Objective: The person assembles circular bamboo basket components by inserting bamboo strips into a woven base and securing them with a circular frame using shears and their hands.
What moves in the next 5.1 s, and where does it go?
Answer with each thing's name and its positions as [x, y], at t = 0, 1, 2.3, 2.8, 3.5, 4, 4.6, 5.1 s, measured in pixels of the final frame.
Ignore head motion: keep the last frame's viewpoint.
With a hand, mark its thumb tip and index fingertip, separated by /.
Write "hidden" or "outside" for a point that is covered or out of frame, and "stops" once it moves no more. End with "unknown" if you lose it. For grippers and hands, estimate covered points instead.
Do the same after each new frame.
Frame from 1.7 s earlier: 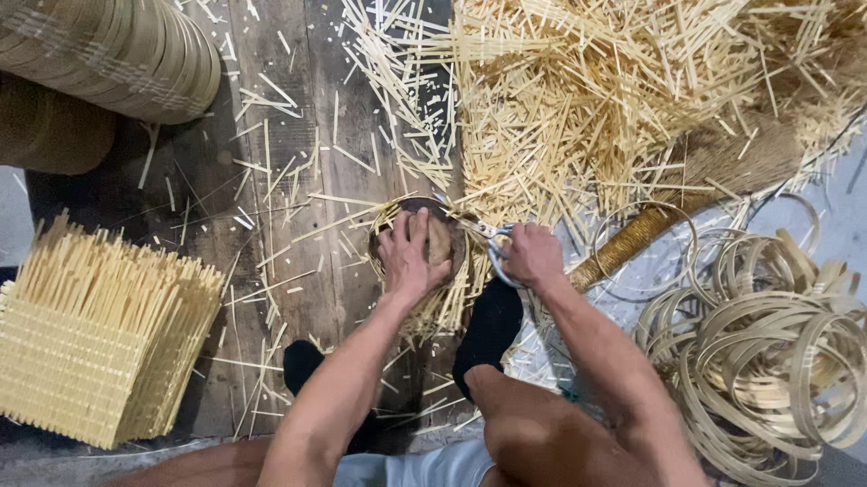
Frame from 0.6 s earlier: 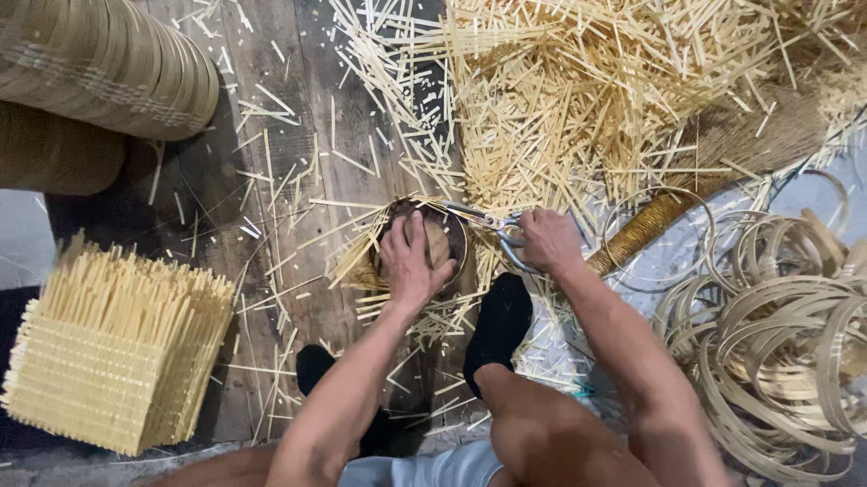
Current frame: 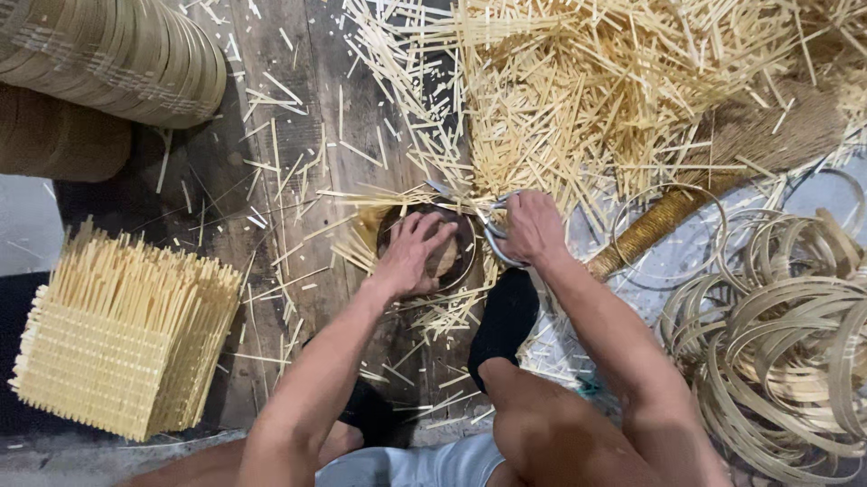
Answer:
metal shears: [482, 216] [482, 212] [504, 225] [497, 223] [546, 185] [537, 189] stops
left hand: [432, 286]/[456, 222] [436, 290]/[453, 230] [454, 269]/[446, 207] [429, 282]/[459, 232] [444, 222]/[418, 186] [443, 203]/[434, 196] [385, 236]/[381, 233] [387, 247]/[387, 243]
right hand: [497, 230]/[514, 206] [497, 223]/[516, 204] [520, 228]/[539, 218] [508, 236]/[540, 219] [542, 222]/[577, 194] [470, 235]/[476, 237] [537, 201]/[533, 202] [482, 249]/[478, 252]

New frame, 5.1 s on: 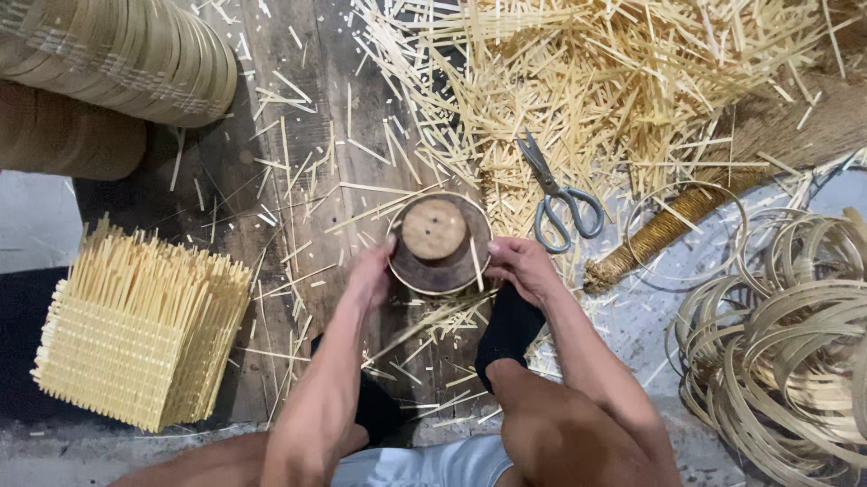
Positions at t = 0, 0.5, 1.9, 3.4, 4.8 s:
round dark wooden mold: [438, 241] [434, 233] [490, 259] [422, 216] [424, 211]
small round bamboo basket: [439, 245] [430, 235] [312, 24] outside outside
square woven bamboo mat: [122, 338] [122, 338] [122, 338] [97, 332] [125, 301]
left hand: [398, 246]/[398, 242] [412, 262]/[414, 256] [320, 113]/[330, 112] [178, 338]/[155, 334] [225, 321]/[170, 307]
right hand: [492, 248]/[489, 251] [476, 250]/[479, 259] [512, 271]/[514, 234] [476, 230]/[469, 242] [475, 234]/[469, 246]

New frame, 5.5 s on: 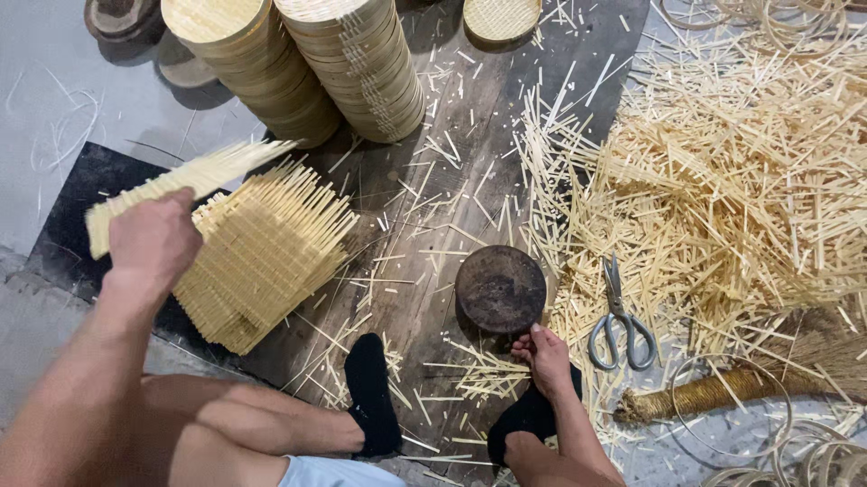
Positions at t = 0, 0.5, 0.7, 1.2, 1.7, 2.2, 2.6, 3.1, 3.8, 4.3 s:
square woven bamboo mat: [183, 187] [509, 285] [522, 306] [516, 303] [520, 302] [530, 306] [523, 312] [528, 313] [346, 463] [346, 463]
thin bamboo hoop strip: hidden hidden hidden hidden hidden hidden hidden [727, 371] [533, 356] [525, 364]
left hand: [181, 211]/[194, 199] [458, 304]/[493, 293] [474, 333]/[497, 312] [458, 289]/[456, 282] [467, 288]/[460, 275] [481, 322]/[514, 312] [486, 329]/[514, 313] [490, 332]/[520, 316] [502, 311]/[513, 304] [484, 352]/[497, 340]
right hand: [536, 326]/[526, 337] [595, 319]/[564, 316] [555, 327]/[554, 331] [553, 324]/[553, 313] [556, 324]/[556, 310] [564, 328]/[567, 312] [670, 393]/[711, 402] [712, 381]/[724, 372] outside/[329, 424] [250, 450]/[288, 401]

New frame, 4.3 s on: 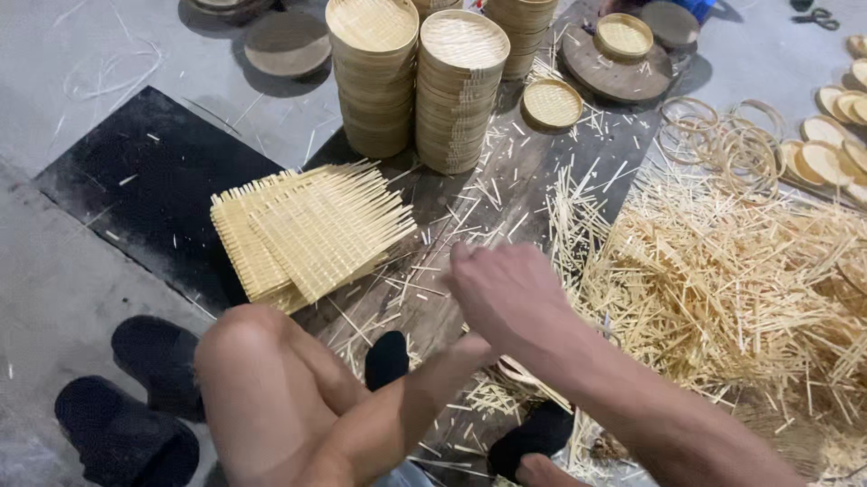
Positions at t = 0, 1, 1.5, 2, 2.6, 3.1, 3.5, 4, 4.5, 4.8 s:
thin bamboo hoop strip: [622, 313] [613, 321] [565, 298] [557, 317] [548, 341] [528, 293] [533, 296] [540, 299] stops
left hand: [557, 318]/[561, 314] [599, 351]/[597, 344] [559, 293]/[558, 286] [270, 160]/[271, 123] [530, 290]/[535, 293] [471, 243]/[477, 257] [479, 248]/[482, 270] [485, 263]/[495, 255] [481, 279]/[482, 280] [475, 282]/[474, 283]
right hand: [418, 328]/[448, 301] [636, 285]/[645, 267] [579, 295]/[585, 283] [591, 265]/[583, 250] [557, 292]/[557, 278] [612, 267]/[590, 259] [614, 269]/[593, 260] [621, 270]/[600, 260] [618, 273]/[601, 265] [615, 274]/[602, 266]

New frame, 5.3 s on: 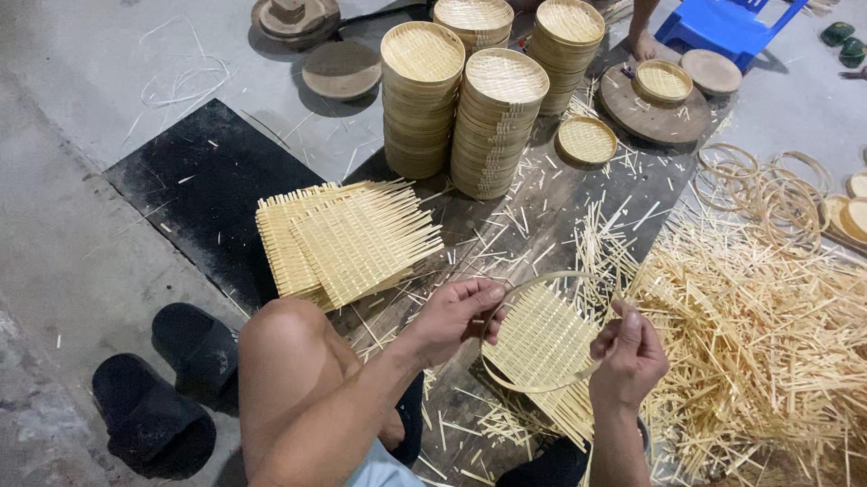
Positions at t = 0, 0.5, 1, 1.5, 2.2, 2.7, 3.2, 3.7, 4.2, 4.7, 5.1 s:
thin bamboo hoop strip: [547, 331] [518, 339] [518, 323] [514, 312] [479, 303] [502, 372] [502, 386] [520, 350] [503, 328] [499, 313] [505, 317]
left hand: [495, 292]/[506, 299] [514, 347]/[528, 305] [521, 322]/[506, 299] [518, 340]/[522, 338] [515, 330]/[518, 326] [525, 342]/[524, 346] [516, 342]/[510, 353] [519, 349]/[528, 340] [512, 328]/[511, 333] [509, 333]/[509, 339] [516, 347]/[500, 358]
right hand: [632, 314]/[613, 306] [526, 346]/[525, 334] [530, 336]/[534, 332] [537, 327]/[542, 329] [670, 324]/[707, 319] [531, 346]/[539, 339] [527, 348]/[537, 344] [535, 338]/[536, 330] [501, 360]/[515, 366] [526, 358]/[524, 365] [541, 358]/[537, 358]

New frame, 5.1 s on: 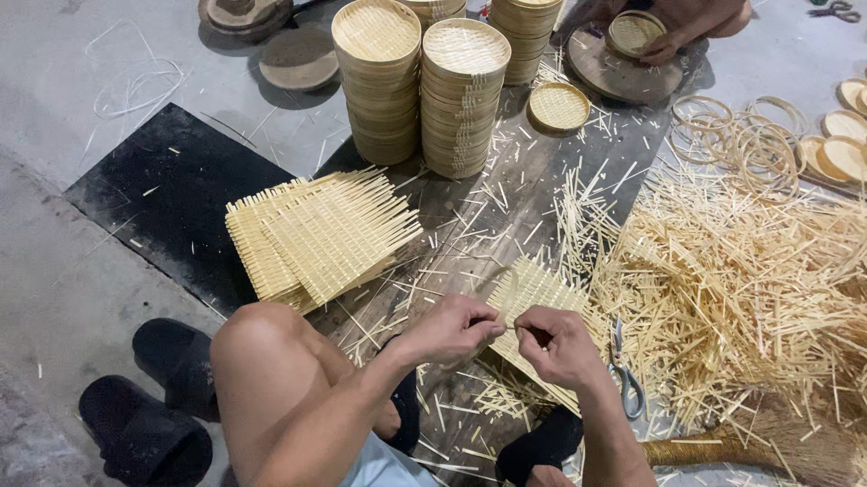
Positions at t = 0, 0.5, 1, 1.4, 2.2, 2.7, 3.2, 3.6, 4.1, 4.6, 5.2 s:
thin bamboo hoop strip: [488, 298] [483, 292] [510, 318] [502, 369] [495, 400] [497, 354] [514, 293] [524, 306] [528, 318] [531, 306] [527, 324]
left hand: [499, 327]/[485, 340] [429, 240]/[440, 260] [460, 266]/[482, 270] [498, 295]/[490, 314] [498, 282]/[488, 333] [513, 285]/[500, 323] [464, 230]/[454, 264] [473, 245]/[477, 263] [496, 261]/[486, 280] [480, 250]/[482, 271] [499, 260]/[491, 277]
right hand: [527, 334]/[523, 335] [603, 289]/[576, 286] [568, 278]/[554, 267] [516, 305]/[527, 300] [491, 333]/[496, 332] [509, 317]/[523, 307] [599, 289]/[563, 299] [609, 291]/[581, 311] [603, 291]/[588, 316] [614, 291]/[583, 299] [600, 296]/[588, 314]

